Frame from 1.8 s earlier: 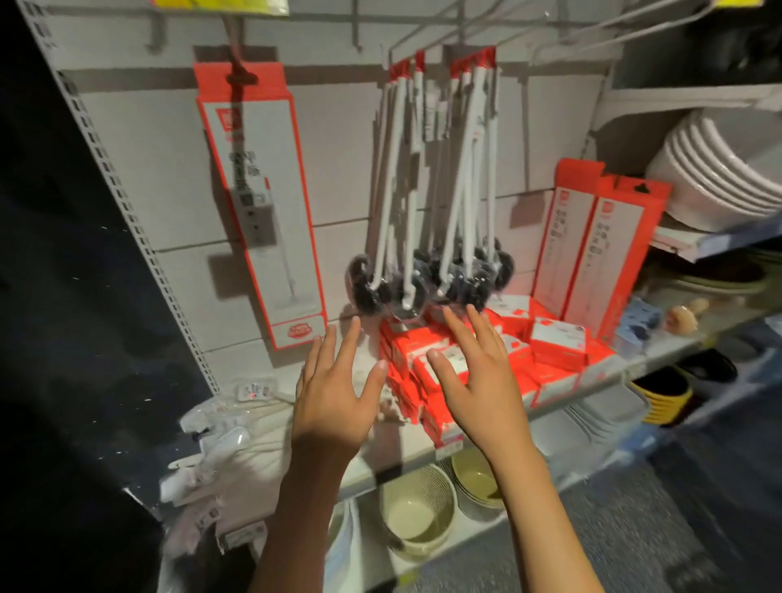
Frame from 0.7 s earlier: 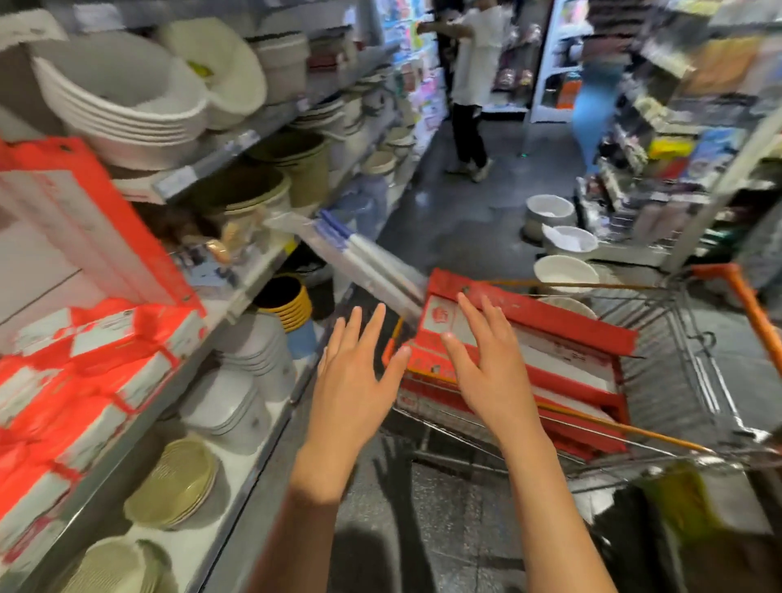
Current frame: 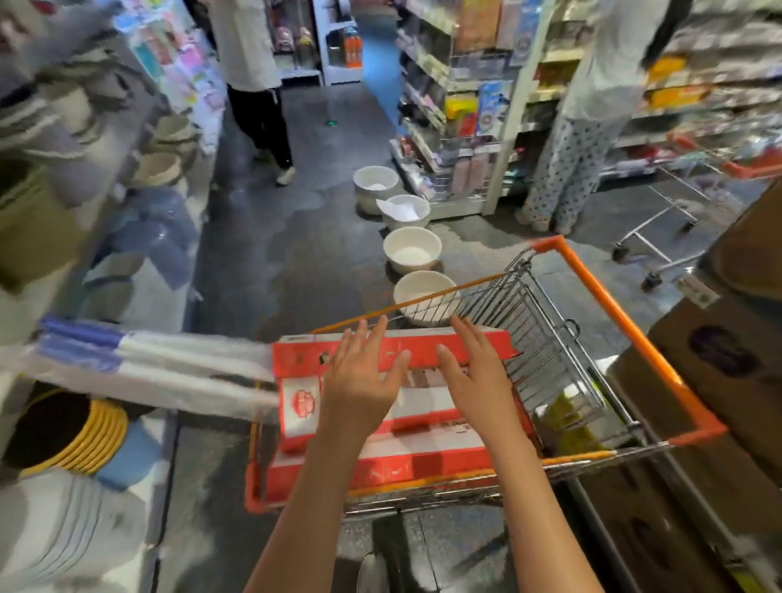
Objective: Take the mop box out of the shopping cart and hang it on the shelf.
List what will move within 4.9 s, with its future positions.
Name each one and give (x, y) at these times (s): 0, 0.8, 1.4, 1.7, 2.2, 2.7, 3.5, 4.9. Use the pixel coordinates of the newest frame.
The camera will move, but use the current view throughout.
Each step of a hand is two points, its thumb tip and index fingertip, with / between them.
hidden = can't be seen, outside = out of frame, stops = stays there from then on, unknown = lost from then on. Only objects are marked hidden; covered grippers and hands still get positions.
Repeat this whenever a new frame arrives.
red and white mop box: (397, 350) (391, 343) (389, 347) (396, 343) (387, 323) (333, 289) (238, 428) hidden
left hand: (407, 349)/(381, 319) (416, 324)/(417, 355) (415, 330)/(410, 349) (415, 332)/(415, 344) (405, 323)/(403, 328) (345, 306)/(349, 309) (226, 481)/(226, 485) unknown
right hand: (438, 347)/(448, 316) (457, 328)/(461, 340) (450, 331)/(459, 349) (459, 332)/(466, 341) (464, 310)/(474, 320) (414, 275)/(424, 274) (323, 363)/(338, 345) unknown

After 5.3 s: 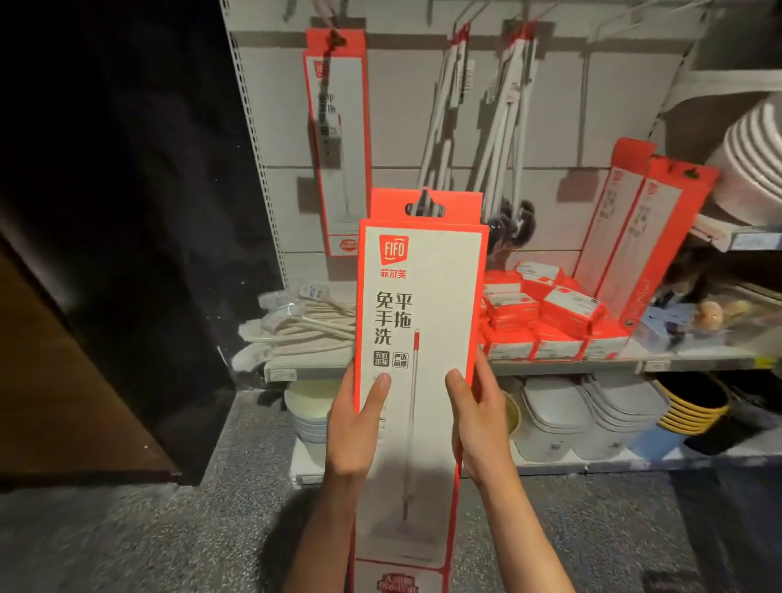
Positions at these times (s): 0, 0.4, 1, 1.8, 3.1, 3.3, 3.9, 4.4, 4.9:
red and white mop box: (413, 397) (390, 344) (376, 278) (324, 207) (324, 160) (326, 162) (334, 161) (338, 159) (338, 168)
left hand: (386, 370)/(375, 352) (363, 294)/(353, 279) (348, 211)/(341, 202) (288, 125)/(291, 116) (291, 61)/(289, 45) (292, 62)/(291, 46) (303, 74)/(306, 68) (312, 110)/(319, 110) (310, 111)/(319, 113)
right hand: (446, 374)/(458, 337) (419, 305)/(428, 275) (396, 210)/(401, 187) (342, 124)/(345, 105) (347, 72)/(350, 53) (347, 70)/(351, 53) (350, 78)/(354, 65) (354, 85)/(361, 70) (353, 127)/(361, 110)

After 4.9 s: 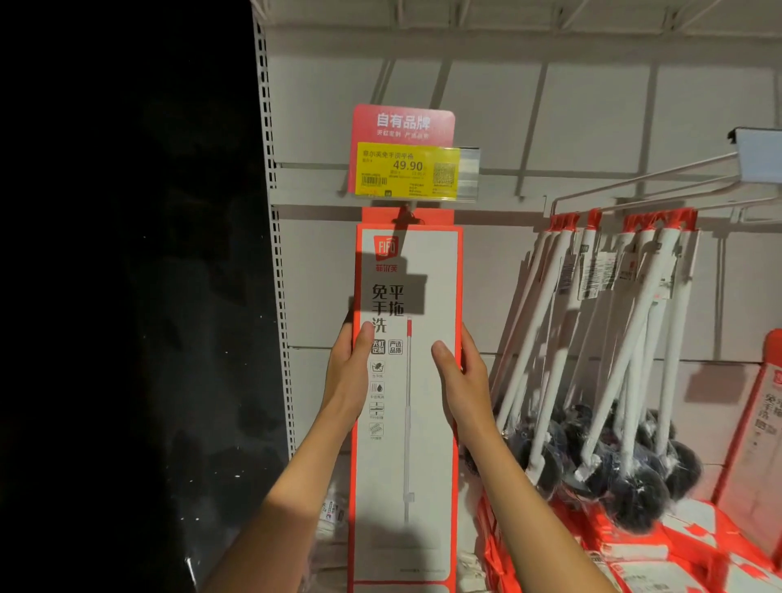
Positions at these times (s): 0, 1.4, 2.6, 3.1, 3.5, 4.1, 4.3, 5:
red and white mop box: (406, 406) (404, 383) (404, 367) (393, 372) (393, 372) (393, 372) hidden hidden
left hand: (370, 324)/(382, 324) (373, 326)/(380, 348) (365, 332)/(375, 328) (383, 494)/(360, 430) outside unknown
right hand: (435, 346)/(445, 317) (428, 338)/(443, 311) (437, 344)/(461, 324) (452, 496)/(488, 443) outside unknown

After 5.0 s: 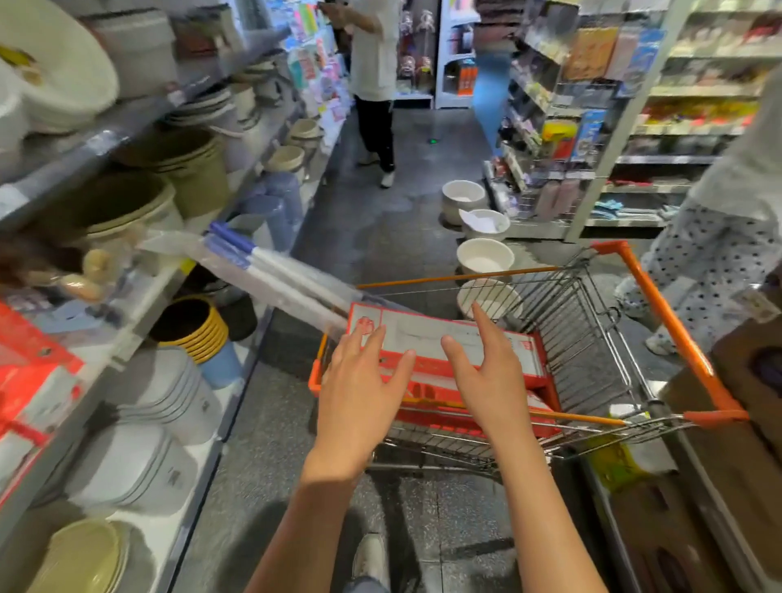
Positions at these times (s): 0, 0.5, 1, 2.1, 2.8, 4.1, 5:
red and white mop box: (440, 345) (440, 345) (440, 345) (427, 357) (427, 307) (252, 308) outside
left hand: (408, 351)/(381, 321) (429, 311)/(414, 310) (471, 322)/(464, 314) (484, 324)/(477, 330) (467, 260)/(468, 266) (188, 257)/(193, 259) outside
right hand: (444, 337)/(472, 303) (449, 322)/(476, 314) (483, 335)/(503, 355) (487, 357)/(493, 370) (485, 288)/(501, 300) (267, 247)/(273, 213) outside

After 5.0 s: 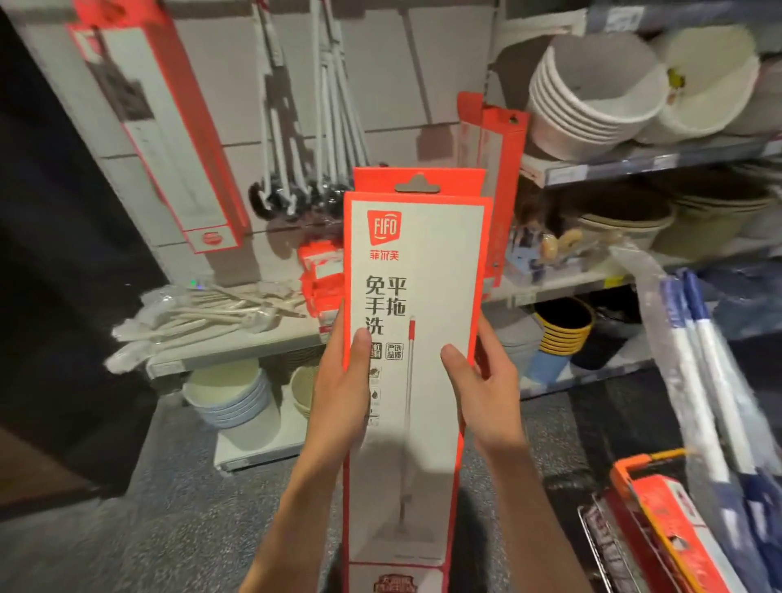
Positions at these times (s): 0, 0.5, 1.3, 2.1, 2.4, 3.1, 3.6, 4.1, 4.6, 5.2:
red and white mop box: (407, 391) (191, 438) (59, 358) (124, 225) (128, 201) (127, 168) (132, 152) (132, 148) (134, 152) (138, 152)
left hand: (362, 327)/(363, 297) (45, 367)/(71, 334) outside outside outside (0, 51)/outside (7, 30)/(6, 10) (8, 32)/(9, 12) (11, 34)/(19, 19) (16, 27)/(30, 21)
right hand: (445, 350)/(462, 307) (175, 400)/(215, 337) outside/(13, 180) (64, 104)/(92, 85) (78, 90)/(94, 67) (86, 67)/(88, 38) (87, 44)/(93, 18) (90, 45)/(100, 19) stops

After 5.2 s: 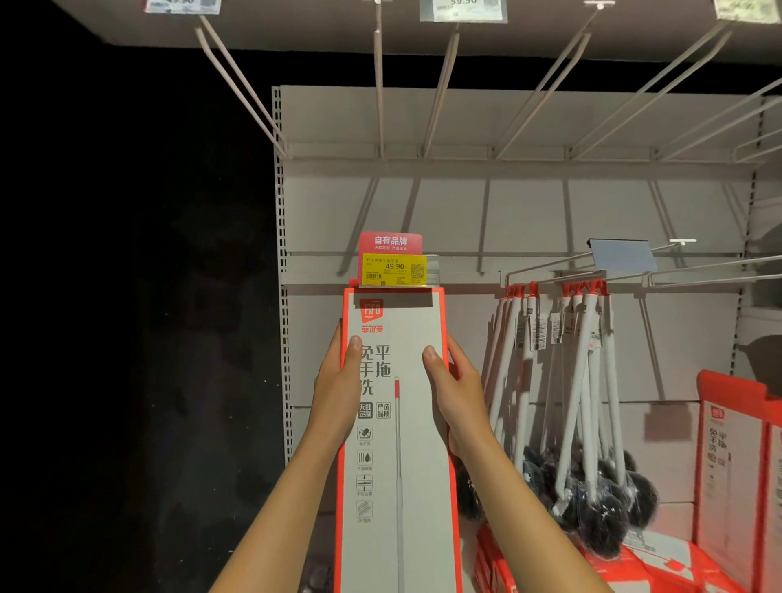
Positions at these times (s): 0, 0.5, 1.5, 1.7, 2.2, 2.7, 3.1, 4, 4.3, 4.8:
red and white mop box: (398, 455) (398, 449) (399, 441) (396, 438) (396, 439) (395, 439) (395, 435) (389, 430) stops
left hand: (361, 336)/(366, 324) (364, 369)/(365, 351) (364, 364)/(375, 371) (361, 361)/(373, 365) (365, 372)/(372, 379) (361, 377)/(363, 377) (365, 377)/(373, 380) (386, 425)/(378, 401) (509, 570)/(460, 464) unknown
right hand: (426, 351)/(430, 329) (424, 351)/(428, 331) (419, 381)/(429, 355) (417, 377)/(427, 350) (414, 383)/(428, 355) (412, 389)/(430, 361) (414, 388)/(428, 362) (450, 420)/(466, 393) (557, 531)/(567, 465) unknown

